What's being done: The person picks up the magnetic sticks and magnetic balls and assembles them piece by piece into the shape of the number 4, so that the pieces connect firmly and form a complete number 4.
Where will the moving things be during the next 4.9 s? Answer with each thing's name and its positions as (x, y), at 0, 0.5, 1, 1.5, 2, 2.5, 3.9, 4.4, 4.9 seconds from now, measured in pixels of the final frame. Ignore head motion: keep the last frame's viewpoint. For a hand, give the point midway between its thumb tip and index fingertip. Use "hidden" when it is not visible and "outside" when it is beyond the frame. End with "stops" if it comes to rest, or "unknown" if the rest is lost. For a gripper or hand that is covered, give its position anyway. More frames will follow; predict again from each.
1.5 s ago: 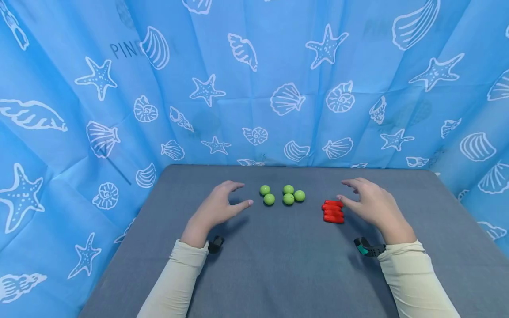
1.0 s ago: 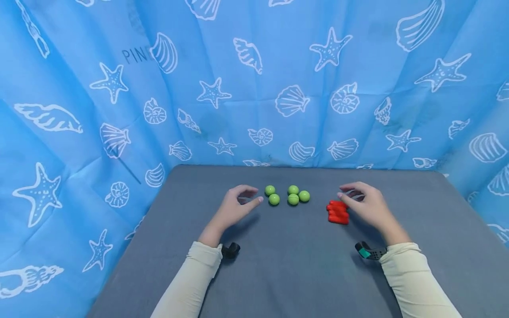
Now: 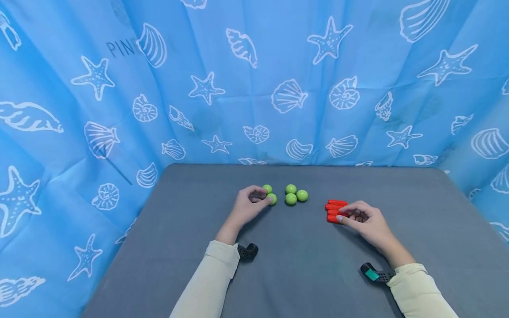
green magnetic ball: (272, 199) (274, 200) (275, 202) (274, 203) (274, 204) (274, 205) (273, 206) (276, 208) (282, 214)
left hand: (275, 196) (279, 200) (280, 201) (278, 203) (279, 204) (279, 205) (278, 204) (282, 206) (288, 211)

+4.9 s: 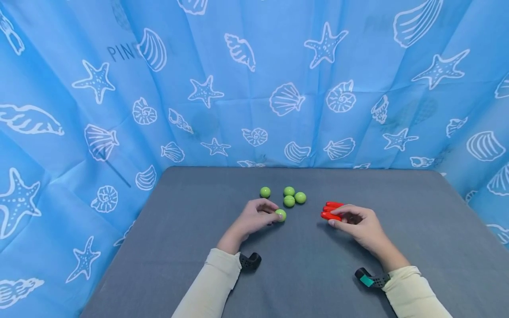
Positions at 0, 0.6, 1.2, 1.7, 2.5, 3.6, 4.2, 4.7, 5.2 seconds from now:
green magnetic ball: (280, 216) (291, 224) stops
red magnetic stick: (332, 216) (309, 229) (309, 230) (309, 231) (309, 231) (308, 231) (307, 233) (304, 235) (298, 242)
left hand: (286, 213) (296, 224) stops
right hand: (336, 218) (314, 230) (314, 231) (313, 231) (314, 232) (313, 232) (312, 234) stops

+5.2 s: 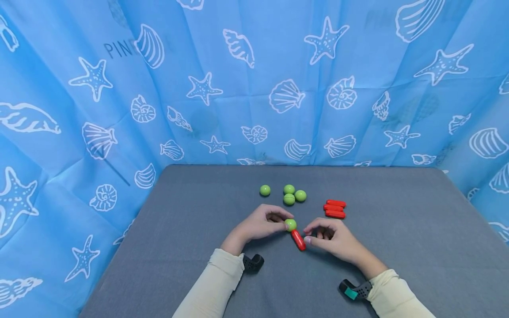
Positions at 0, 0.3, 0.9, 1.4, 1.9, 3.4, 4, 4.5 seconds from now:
green magnetic ball: (301, 195) (301, 195) (301, 195) (301, 195) (301, 195) (301, 194) (301, 185) (297, 213)
right hand: (312, 235) (312, 233) (312, 231) (311, 210) (301, 193) (304, 193) (303, 184) (300, 212)

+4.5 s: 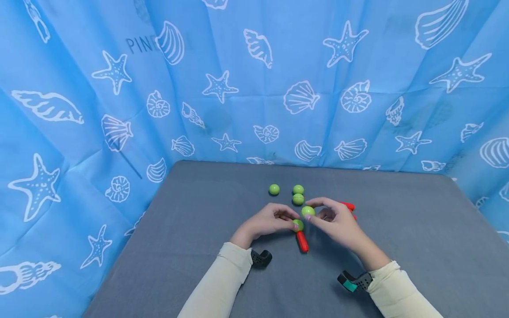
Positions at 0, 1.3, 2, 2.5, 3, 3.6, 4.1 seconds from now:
green magnetic ball: (308, 213) (309, 241) (309, 242) (308, 247) (308, 249) stops
right hand: (311, 212) (313, 239) (313, 242) (313, 243) (312, 244) (309, 245) (313, 237)

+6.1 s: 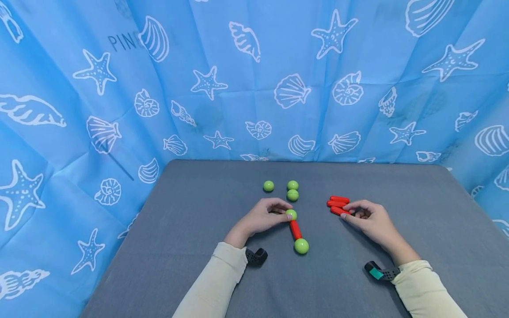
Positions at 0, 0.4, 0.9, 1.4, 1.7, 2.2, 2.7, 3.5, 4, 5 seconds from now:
red magnetic stick: (340, 211) (340, 212) (341, 212) (338, 217) (336, 221) (326, 239) (321, 241) (318, 241) stops
right hand: (349, 212) (348, 213) (347, 215) (345, 218) (344, 223) (336, 237) (331, 241) (326, 239) stops

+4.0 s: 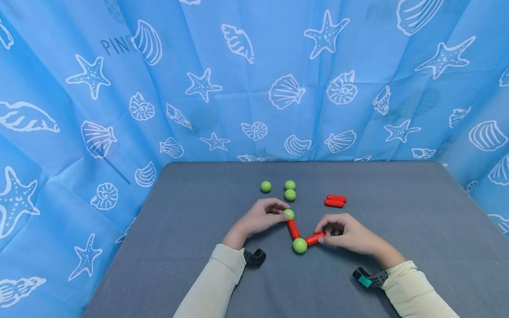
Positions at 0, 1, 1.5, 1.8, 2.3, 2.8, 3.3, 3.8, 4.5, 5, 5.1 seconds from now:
left hand: (295, 213) (297, 216) (297, 216) (295, 214) (295, 225) (298, 234) (296, 235) stops
right hand: (323, 236) (323, 236) (323, 236) (323, 235) (323, 236) (323, 236) (323, 235) (323, 234) (323, 221) (311, 204) (308, 202)

